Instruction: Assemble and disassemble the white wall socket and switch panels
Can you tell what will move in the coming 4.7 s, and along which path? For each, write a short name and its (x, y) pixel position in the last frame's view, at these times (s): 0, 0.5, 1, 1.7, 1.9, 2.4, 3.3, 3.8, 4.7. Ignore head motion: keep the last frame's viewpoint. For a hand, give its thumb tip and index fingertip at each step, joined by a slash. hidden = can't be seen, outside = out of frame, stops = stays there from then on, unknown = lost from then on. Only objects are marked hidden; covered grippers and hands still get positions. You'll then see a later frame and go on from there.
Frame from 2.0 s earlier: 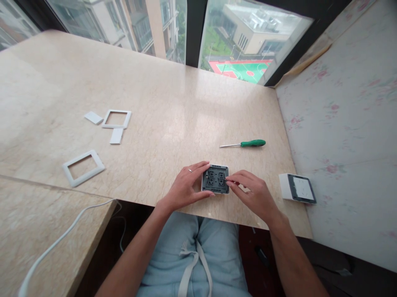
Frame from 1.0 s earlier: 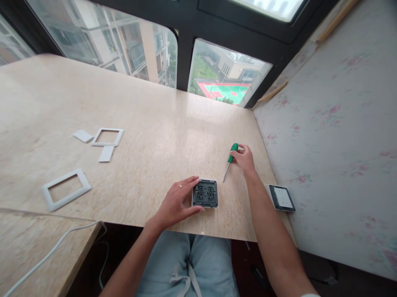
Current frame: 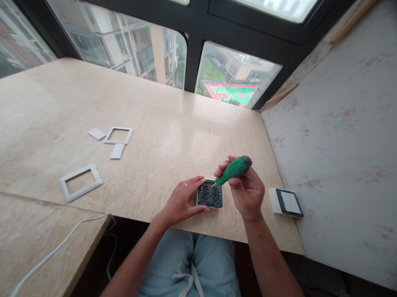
green-handled screwdriver: (232, 170) (220, 170) (218, 174) (217, 172) (215, 173) (209, 179) (202, 179) (211, 175) (217, 175)
right hand: (230, 179)/(231, 159) (224, 177)/(226, 159) (219, 183)/(223, 163) (218, 182)/(222, 163) (212, 185)/(224, 164) (209, 191)/(225, 165) (229, 185)/(219, 162) (213, 180)/(213, 162) (215, 181)/(221, 168)

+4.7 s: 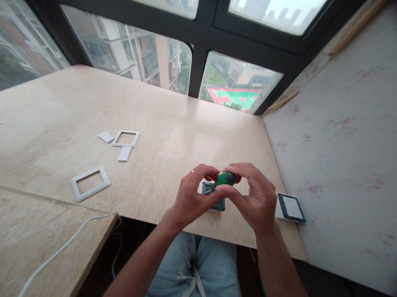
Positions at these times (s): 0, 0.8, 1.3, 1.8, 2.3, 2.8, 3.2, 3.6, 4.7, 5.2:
left hand: (229, 187)/(220, 175) (220, 187)/(220, 164) (220, 189)/(223, 174) (211, 211)/(211, 184) stops
right hand: (219, 184)/(226, 172) (225, 185)/(225, 168) (228, 190)/(223, 164) (216, 191)/(217, 171) (227, 190)/(220, 173) (227, 192)/(218, 171) (232, 191)/(217, 168) (220, 194)/(214, 172) (220, 180)/(213, 167) (226, 189)/(211, 168)

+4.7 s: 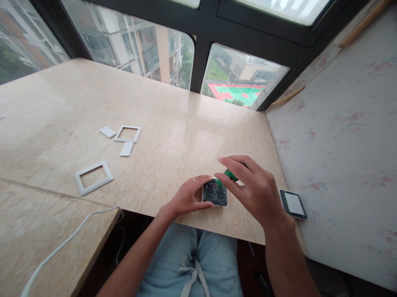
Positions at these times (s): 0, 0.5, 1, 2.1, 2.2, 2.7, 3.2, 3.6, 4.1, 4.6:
green-handled screwdriver: (229, 176) (224, 177) (225, 179) (227, 176) (227, 177) (232, 178) (247, 186) (257, 193) (263, 191) (235, 181)
left hand: (214, 206)/(213, 179) (214, 207)/(213, 179) (214, 207)/(213, 179) (214, 207)/(214, 178) (214, 208)/(214, 179) (214, 207)/(214, 180) (214, 207)/(214, 178) (207, 199)/(210, 177) (253, 196)/(257, 184) (247, 195)/(236, 180)
right hand: (223, 175)/(216, 162) (230, 184)/(215, 163) (224, 189)/(215, 162) (228, 184)/(220, 163) (224, 185)/(219, 169) (216, 183)/(233, 180) (250, 179)/(258, 174) (262, 186)/(268, 182) (255, 195)/(255, 188) (243, 217)/(247, 178)

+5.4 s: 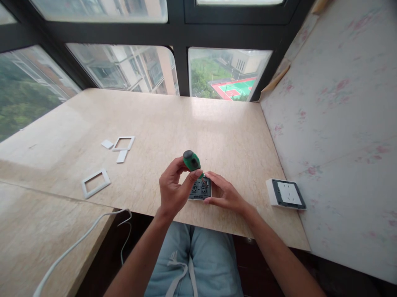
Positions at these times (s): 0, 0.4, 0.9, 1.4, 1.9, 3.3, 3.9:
green-handled screwdriver: (192, 163) (195, 164) (196, 162) (197, 163) (195, 162) (208, 160) (208, 161)
left hand: (200, 172)/(195, 162) (202, 174)/(196, 162) (203, 174)/(196, 161) (205, 174)/(198, 162) (204, 172)/(196, 161) (220, 162)/(213, 159) (209, 162)/(212, 157)

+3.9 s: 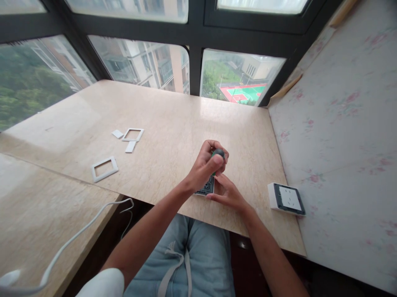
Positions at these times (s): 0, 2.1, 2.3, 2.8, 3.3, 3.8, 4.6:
green-handled screwdriver: (218, 155) (223, 162) (225, 159) (218, 160) (222, 160) (220, 158) (212, 166)
left hand: (219, 155)/(220, 153) (223, 145)/(236, 158) (226, 147)/(230, 152) (214, 142)/(227, 160) (222, 155)/(226, 160) (218, 156)/(225, 157) (203, 160)/(218, 161)

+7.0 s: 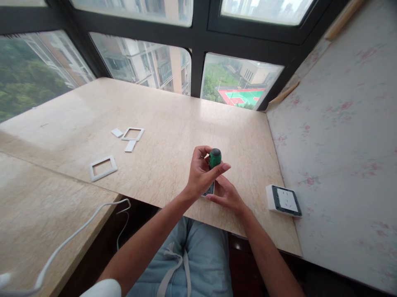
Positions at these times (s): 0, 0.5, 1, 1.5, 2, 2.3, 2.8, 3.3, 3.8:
green-handled screwdriver: (215, 159) (214, 158) (215, 156) (223, 163) (206, 152) (171, 142) (185, 183) (189, 183) (188, 181)
white switch box with exposed dark mechanism: (209, 188) (205, 186) (207, 186) (206, 188) (202, 185) stops
left hand: (229, 166)/(213, 153) (210, 154)/(221, 150) (221, 162)/(216, 155) (222, 150)/(237, 162) (201, 131)/(214, 158) (155, 125)/(178, 138) (195, 190)/(197, 172) (197, 196)/(196, 170) (197, 192)/(197, 170)

